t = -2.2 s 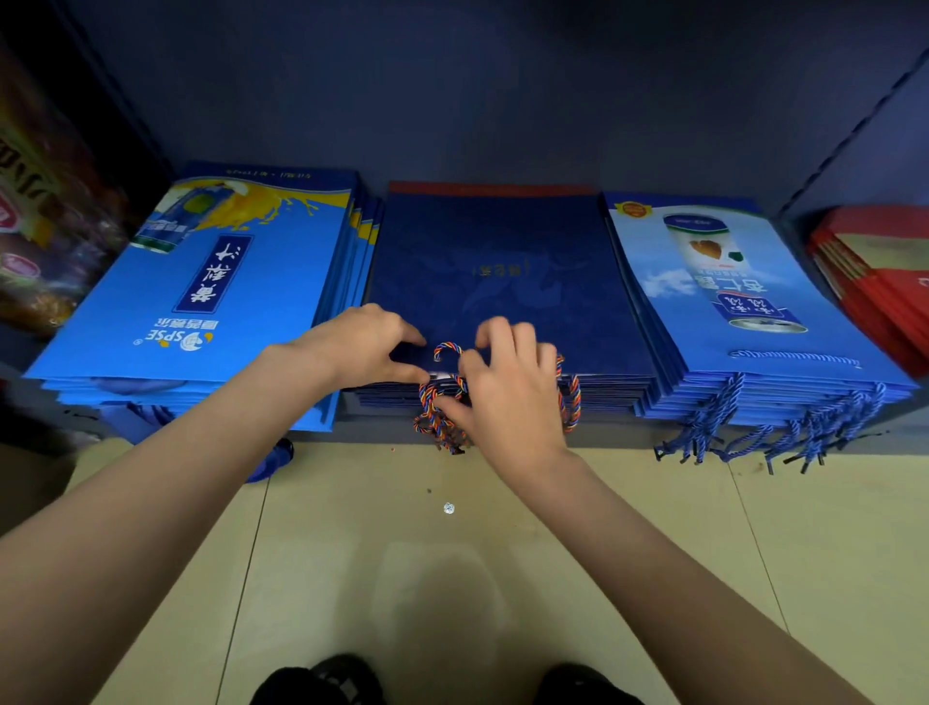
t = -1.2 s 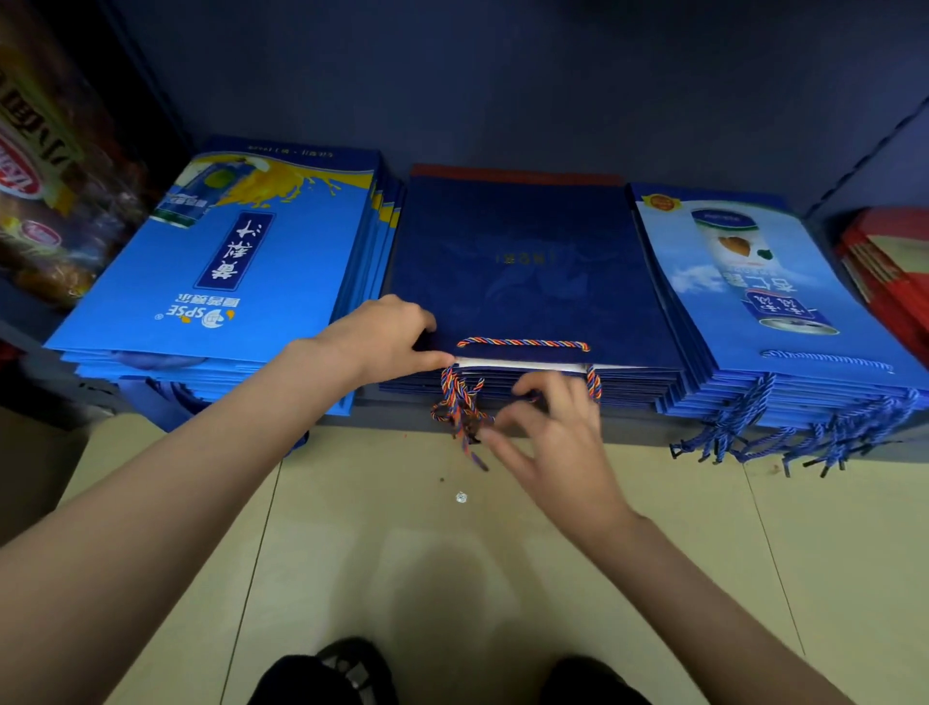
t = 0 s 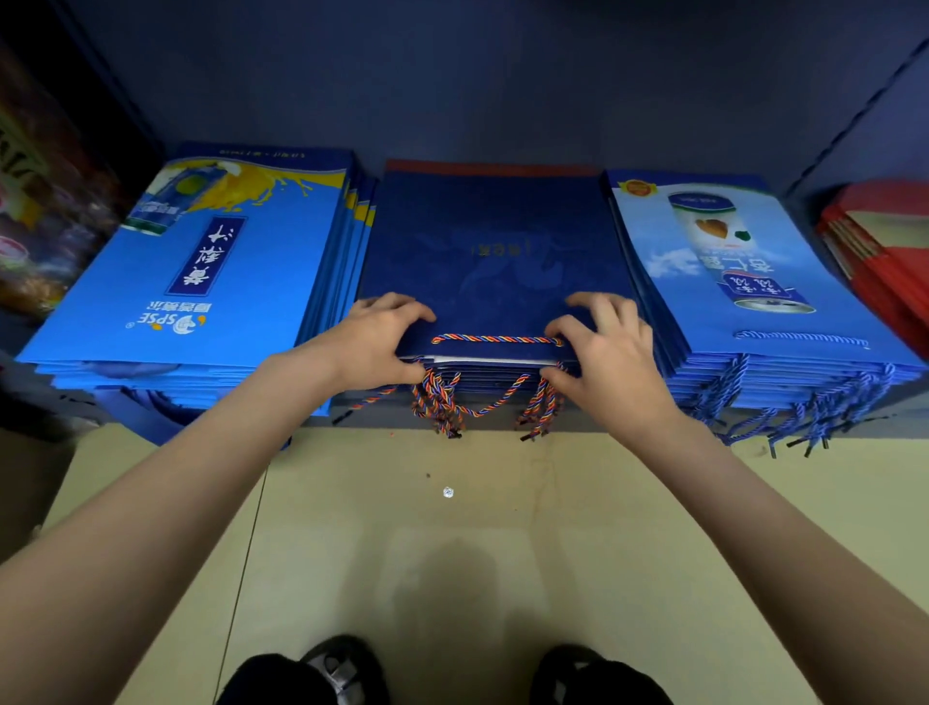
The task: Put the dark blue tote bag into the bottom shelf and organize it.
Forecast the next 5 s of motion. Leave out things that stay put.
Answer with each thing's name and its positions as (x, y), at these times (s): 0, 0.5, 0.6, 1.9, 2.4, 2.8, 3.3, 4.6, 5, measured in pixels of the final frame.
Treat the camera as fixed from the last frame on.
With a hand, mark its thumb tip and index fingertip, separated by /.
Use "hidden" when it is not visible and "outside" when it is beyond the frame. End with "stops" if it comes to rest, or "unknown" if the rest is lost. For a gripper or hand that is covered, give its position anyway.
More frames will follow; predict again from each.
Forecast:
stack of dark blue tote bags with striped cord handles: (496, 267) (498, 266) (497, 265) (504, 234) (504, 239) (500, 258) (500, 264) stops
left hand: (423, 367)/(434, 311) (462, 379)/(436, 306) (464, 371)/(441, 308) (462, 256)/(444, 225) (466, 280)/(443, 243) (467, 345)/(447, 301) (442, 378)/(454, 311) (424, 408)/(419, 311) (417, 411)/(402, 354)
right hand: (550, 368)/(553, 333) (527, 384)/(522, 375) (524, 368)/(530, 364) (437, 382)/(441, 319) (548, 338)/(590, 349) (566, 395)/(582, 400) (504, 381)/(517, 301) (540, 371)/(552, 305) (569, 394)/(607, 357)

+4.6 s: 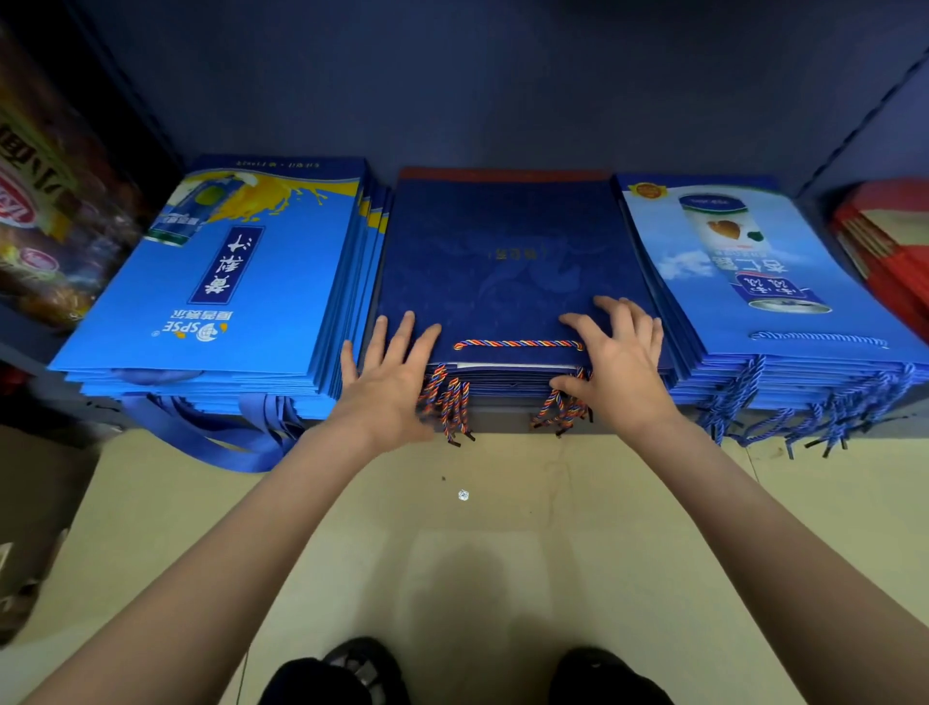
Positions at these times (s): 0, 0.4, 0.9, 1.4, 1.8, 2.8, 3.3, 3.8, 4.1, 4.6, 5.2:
left hand: (440, 412)/(434, 316) (433, 415)/(418, 358) (459, 452)/(443, 408) (432, 395)/(435, 394) (426, 420)/(424, 433) (454, 440)/(423, 423) (467, 387)/(423, 300) (419, 398)/(407, 288) (410, 392)/(408, 285) (425, 400)/(410, 290) (433, 398)/(419, 293)
right hand: (554, 374)/(565, 309) (584, 397)/(622, 360) (546, 406)/(578, 381) (575, 388)/(578, 404) (584, 400)/(586, 417) (572, 414)/(605, 412) (549, 393)/(602, 300) (560, 409)/(594, 295) (566, 408)/(592, 292) (531, 400)/(587, 293) (571, 407)/(591, 300)

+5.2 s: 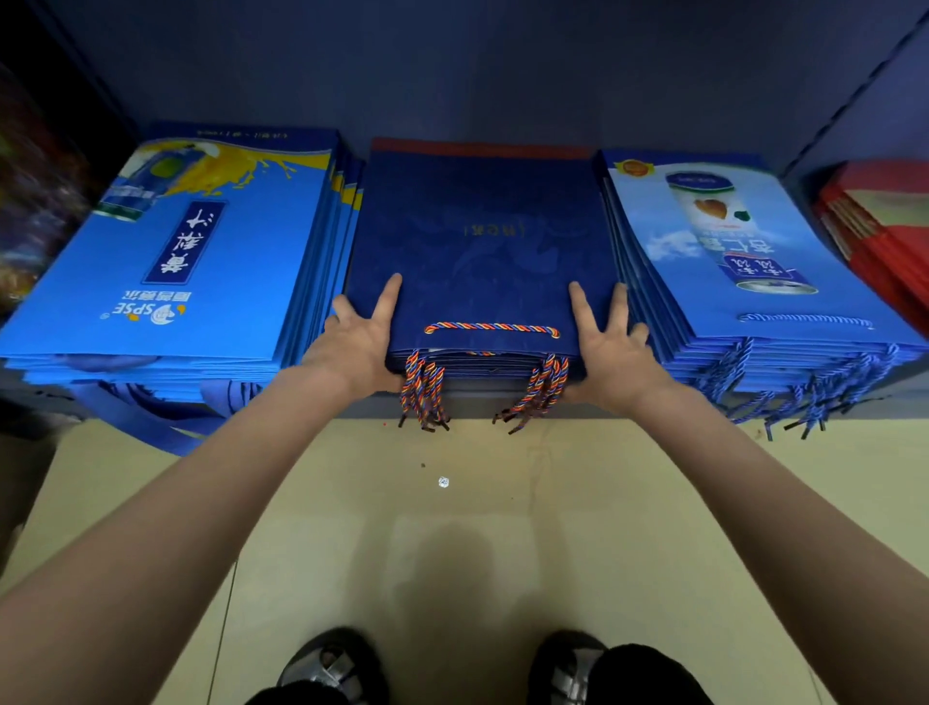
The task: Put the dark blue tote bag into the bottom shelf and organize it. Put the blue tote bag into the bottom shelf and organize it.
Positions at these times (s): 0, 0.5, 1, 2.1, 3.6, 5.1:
stack of dark blue tote bags with striped cord handles: (488, 249) (488, 246) (491, 249) (478, 241) (411, 251) (411, 251)
stack of bright blue juice-print tote bags: (186, 253) (186, 253) (186, 253) (176, 248) (248, 260) (224, 245)
left hand: (411, 383)/(396, 272) (380, 380)/(397, 264) (369, 371)/(393, 266) (256, 356)/(252, 251) (129, 392)/(134, 271) (95, 286)/(103, 248)
right hand: (554, 391)/(575, 280) (595, 385)/(577, 264) (596, 384)/(579, 270) (513, 354)/(485, 255) (332, 368)/(273, 280) (117, 302)/(134, 260)

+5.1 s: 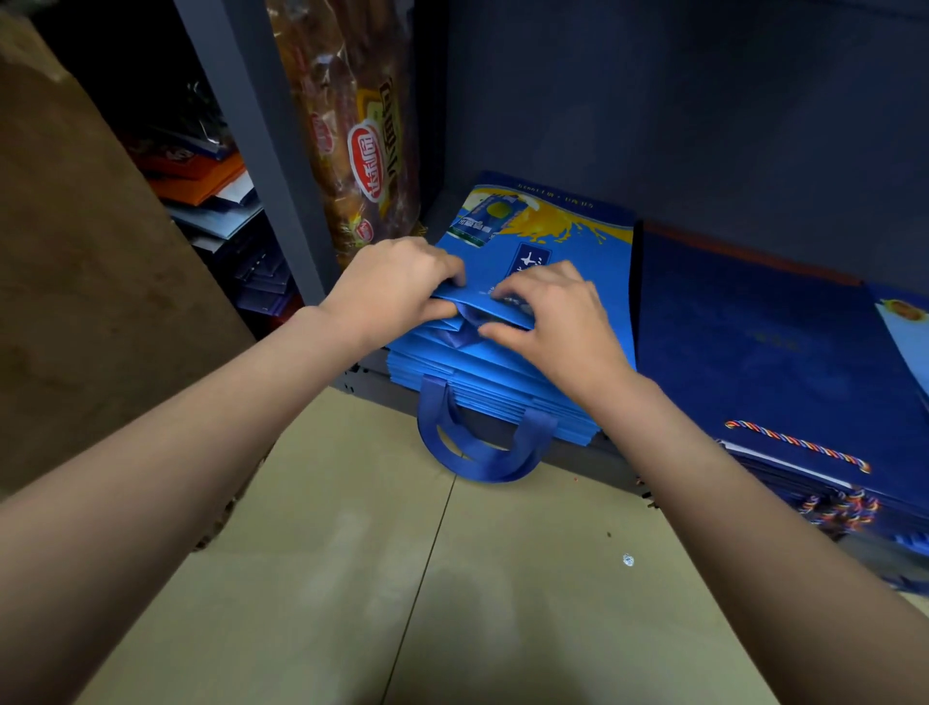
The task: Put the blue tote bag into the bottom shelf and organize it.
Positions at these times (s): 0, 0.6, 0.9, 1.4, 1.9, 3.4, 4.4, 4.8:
left hand: (456, 300)/(463, 270) (454, 309)/(464, 283) (457, 342)/(462, 301) (450, 353)/(462, 304) (441, 374)/(447, 339) (506, 299)/(503, 270) (514, 282)/(493, 262) (506, 302)/(489, 275)
right hand: (480, 320)/(493, 288) (521, 352)/(527, 308) (530, 389)/(533, 322) (534, 380)/(534, 333) (530, 397)/(523, 350) (624, 362)/(621, 328) (600, 476)/(527, 410) (544, 387)/(545, 377)

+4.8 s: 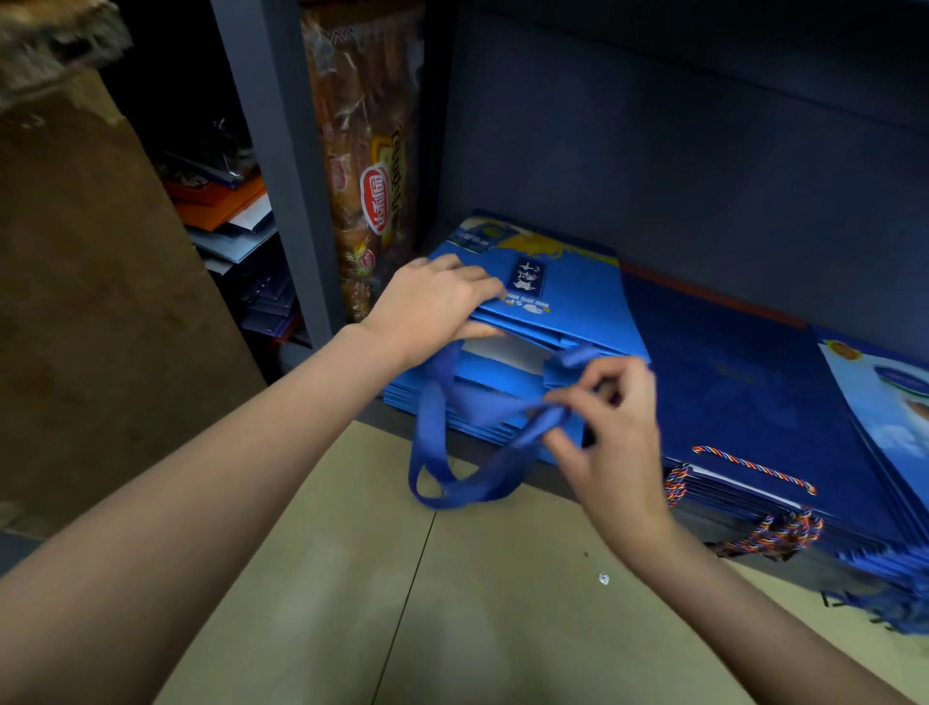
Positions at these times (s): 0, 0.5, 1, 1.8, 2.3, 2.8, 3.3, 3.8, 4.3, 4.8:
left hand: (503, 334)/(486, 308) (508, 333)/(507, 290) (504, 336)/(500, 297) (501, 325)/(508, 282) (501, 327)/(503, 283) (419, 402)/(456, 377) (423, 394)/(468, 355) (447, 413)/(445, 370) (445, 410)/(430, 400) (482, 440)/(484, 396)
right hand: (538, 413)/(538, 404) (526, 401)/(500, 360) (480, 391)/(504, 333) (490, 419)/(491, 416) (482, 395)/(505, 346) (462, 382)/(474, 343) (611, 431)/(605, 378) (582, 433)/(542, 365) (557, 429)/(536, 372) (560, 453)/(530, 387)

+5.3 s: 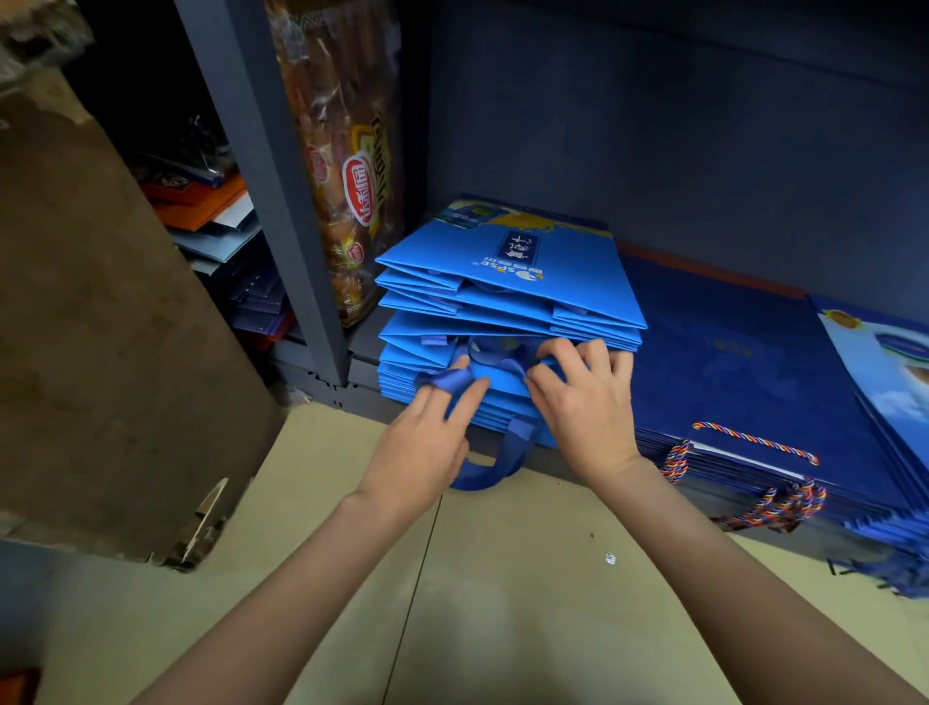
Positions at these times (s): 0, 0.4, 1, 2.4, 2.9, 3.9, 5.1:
stack of bright blue juice-print tote bags: (514, 283) (510, 285) (507, 303) (505, 303) (501, 309) stops
left hand: (448, 438)/(475, 388) (478, 426)/(485, 386) (440, 437)/(454, 417) (481, 426)/(469, 358) (432, 473)/(434, 431) (459, 480)/(450, 410) (398, 397)/(403, 355)
right hand: (546, 370)/(549, 378) (544, 408)/(532, 391) (540, 438)/(550, 359) (485, 357)/(471, 306) (478, 388)/(467, 330) (474, 391)/(466, 335) (470, 392)/(464, 336)

